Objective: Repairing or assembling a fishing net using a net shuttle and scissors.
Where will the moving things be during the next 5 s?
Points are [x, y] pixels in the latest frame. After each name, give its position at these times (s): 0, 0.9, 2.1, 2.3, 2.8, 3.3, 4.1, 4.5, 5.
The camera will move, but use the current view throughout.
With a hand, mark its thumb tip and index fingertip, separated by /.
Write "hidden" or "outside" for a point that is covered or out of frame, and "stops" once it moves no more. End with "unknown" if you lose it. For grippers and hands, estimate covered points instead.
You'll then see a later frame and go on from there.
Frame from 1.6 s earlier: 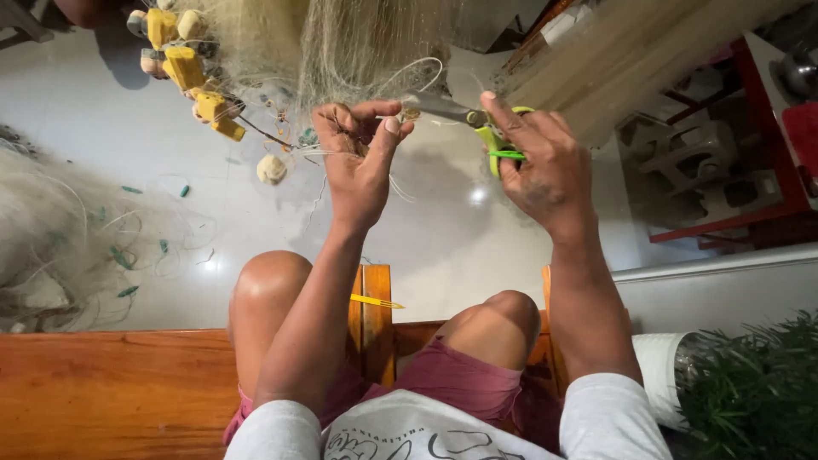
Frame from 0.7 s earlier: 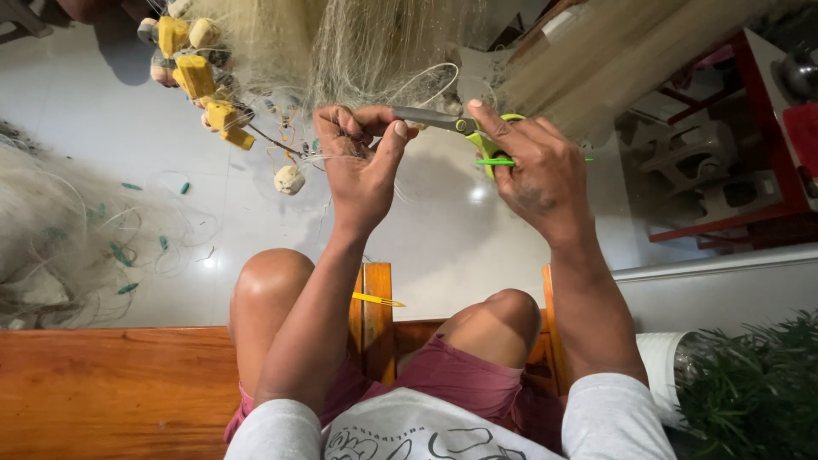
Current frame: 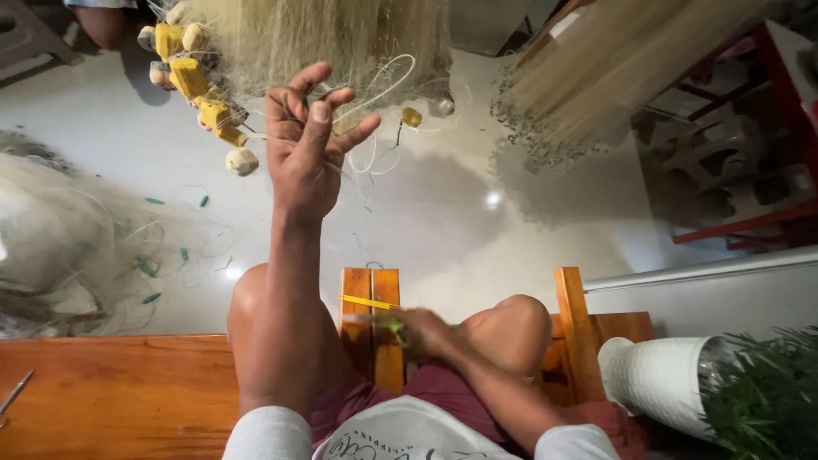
green-handled scissors: [383, 322] [381, 342] stops
green net shuttle: hidden [448, 201] [616, 94] [643, 103] [706, 139] [724, 161] [706, 141] [462, 101] [462, 92]
pale nylon fishing net: [332, 49] [362, 33] [360, 12] [358, 21] [345, 25] [349, 34] [356, 37] [358, 38] [349, 44]
left hand: [321, 106]/[306, 114] [374, 85]/[344, 97] [384, 101]/[339, 117] [384, 100]/[339, 118] [388, 103]/[344, 122] [388, 108]/[345, 126] [390, 109]/[350, 130] [405, 104]/[369, 129] [383, 101]/[364, 128]
right hand: [405, 335]/[380, 317] [447, 207]/[435, 213] [668, 92]/[646, 55] [684, 103]/[647, 71] [765, 145]/[722, 107] [805, 168]/[763, 127] [709, 138]/[685, 118] [418, 121]/[429, 91] [421, 92]/[421, 89]

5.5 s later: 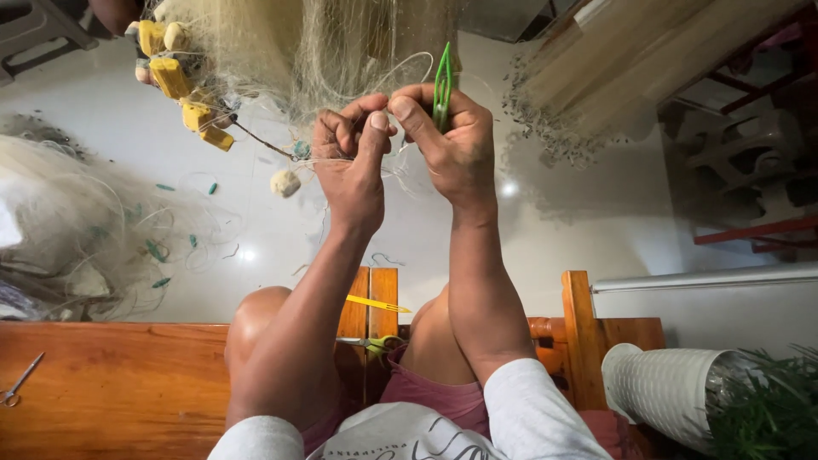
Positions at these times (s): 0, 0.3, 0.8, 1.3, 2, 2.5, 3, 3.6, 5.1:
green net shuttle: [442, 100] [446, 103] [445, 106] [447, 108] [454, 111] [452, 113] [444, 83] [318, 108] [584, 207]
pale nylon fishing net: [332, 54] [332, 54] [331, 53] [330, 53] [329, 52] [329, 51] [312, 39] [298, 40] [313, 54]
left hand: [376, 120]/[349, 145] [375, 121]/[345, 146] [373, 115]/[343, 143] [372, 111]/[342, 145] [377, 116]/[346, 147] [379, 106]/[348, 147] [352, 105]/[317, 135] [353, 106]/[325, 127] [372, 108]/[333, 135]
right hand: [397, 103]/[394, 108] [398, 103]/[395, 111] [397, 99]/[391, 108] [396, 104]/[391, 108] [403, 102]/[396, 108] [389, 109]/[389, 101] [414, 73]/[418, 53] [346, 103]/[328, 99] [561, 227]/[563, 200]

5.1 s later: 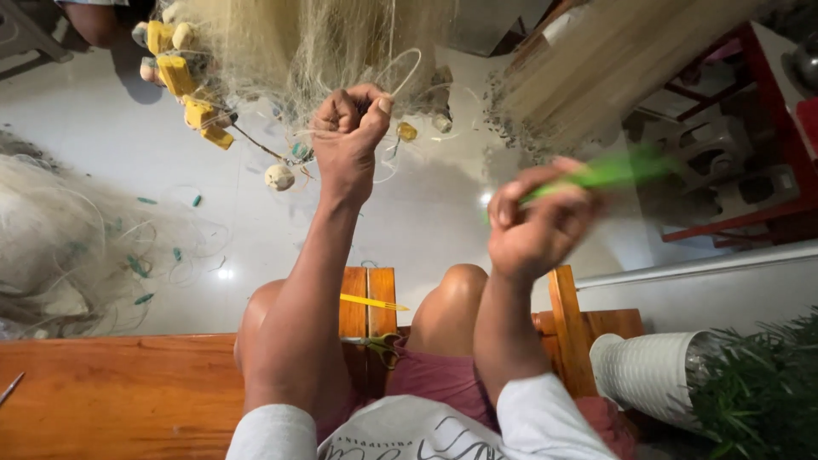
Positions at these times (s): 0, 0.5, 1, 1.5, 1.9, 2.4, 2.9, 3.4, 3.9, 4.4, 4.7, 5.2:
green net shuttle: [582, 179] [441, 204] [505, 209] [495, 236] [426, 90] [373, 78] [546, 157] [481, 272] [462, 198] [430, 83] [371, 78] [552, 100]
pale nylon fishing net: [330, 51] [334, 51] [323, 41] [316, 45] [312, 42] [319, 39] [321, 53] [330, 57] [313, 46] [319, 39] [317, 30] [322, 44]
left hand: [383, 101]/[346, 127] [386, 104]/[350, 129] [356, 97]/[329, 128] [355, 95]/[323, 125] [338, 82]/[323, 120] [362, 93]/[344, 127] [366, 91]/[344, 123] [404, 105]/[370, 130] [378, 93]/[357, 130] [356, 85]/[337, 121] [368, 89]/[348, 124] [352, 82]/[344, 116]
right hand: [563, 196]/[563, 175] [428, 204]/[429, 228] [481, 207]/[471, 219] [484, 262]/[465, 202] [418, 83]/[418, 74] [365, 92]/[362, 59] [532, 175]/[531, 156] [437, 253]/[430, 246] [475, 203]/[446, 162] [436, 74]/[442, 70] [382, 100]/[384, 48] [545, 142]/[543, 133]

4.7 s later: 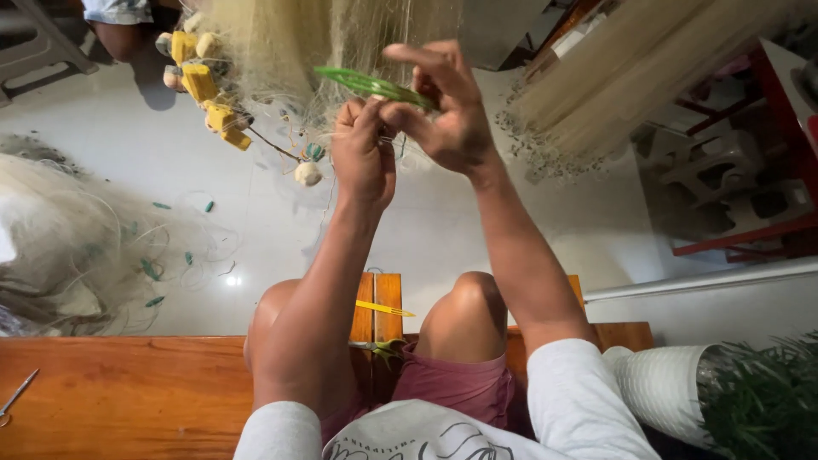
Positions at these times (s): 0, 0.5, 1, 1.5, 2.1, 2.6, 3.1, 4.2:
green net shuttle: [381, 88] [552, 108] [460, 273] [491, 257] [491, 131] [434, 104] [375, 134] [459, 74]
pale nylon fishing net: [332, 45] [336, 58] [333, 64] [318, 66] [308, 65] [312, 69] [324, 74] [316, 77]
left hand: [378, 100]/[358, 132] [363, 92]/[355, 124] [370, 108]/[346, 135] [320, 119]/[319, 125] [311, 117]/[314, 122] [343, 127]/[338, 133] [378, 139]/[365, 138] [340, 110]/[344, 135]
right hand: [392, 108]/[394, 61] [546, 148]/[544, 140] [441, 267]/[429, 257] [459, 233]/[450, 226] [508, 139]/[489, 101] [436, 89]/[446, 81] [390, 143]/[390, 114] [437, 81]/[424, 81]

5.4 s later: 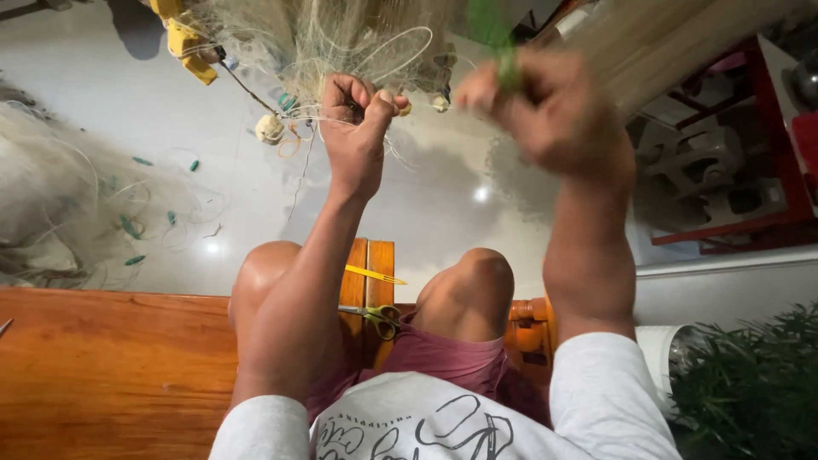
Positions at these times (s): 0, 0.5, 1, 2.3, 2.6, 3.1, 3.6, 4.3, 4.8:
green net shuttle: [498, 51] hidden hidden [400, 55] [647, 14] [501, 190] [532, 191] [489, 73] [474, 67]
pale nylon fishing net: [332, 38] [328, 44] [335, 35] [354, 11] [356, 19] [363, 27] [367, 20] [362, 6] [361, 6]
left hand: [385, 93]/[365, 104] [394, 100]/[376, 112] [400, 99]/[370, 111] [408, 65]/[396, 83] [394, 60]/[389, 75] [415, 66]/[417, 76] [413, 71]/[414, 79] [393, 50]/[390, 78] [417, 55]/[414, 73]

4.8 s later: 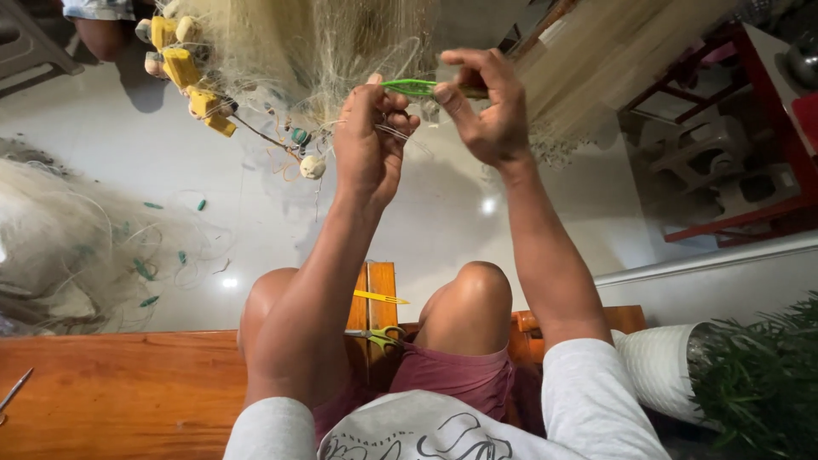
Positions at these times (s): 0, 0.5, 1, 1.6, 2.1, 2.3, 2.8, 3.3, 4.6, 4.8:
green-handled scissors: [377, 336] [377, 336] [377, 336] [377, 336] [377, 336] [377, 336] [377, 336] [369, 328] [470, 117] [474, 111]
green net shuttle: [432, 88] [628, 108] [490, 201] [581, 186] [407, 156] [401, 140] [401, 136] [397, 135] [402, 136] [406, 136]
pale nylon fishing net: [322, 45] [333, 54] [344, 62] [350, 64] [366, 63] [360, 62] [369, 61] [363, 60] [348, 17] [352, 14]
left hand: [379, 82]/[379, 99] [389, 91]/[392, 108] [388, 99]/[388, 114] [420, 124]/[400, 121] [421, 147]/[419, 117] [384, 114]/[393, 110] [366, 95]/[374, 94] [371, 95]/[376, 94] [382, 106]/[390, 104] [386, 106]/[394, 105]
right hand: [439, 86]/[445, 58] [554, 127]/[549, 114] [475, 220]/[473, 204] [530, 191]/[514, 187] [428, 188]/[424, 154] [428, 193]/[439, 143] [399, 324]/[382, 309] [390, 333]/[374, 312] [476, 137]/[483, 105] [482, 132]/[485, 98]

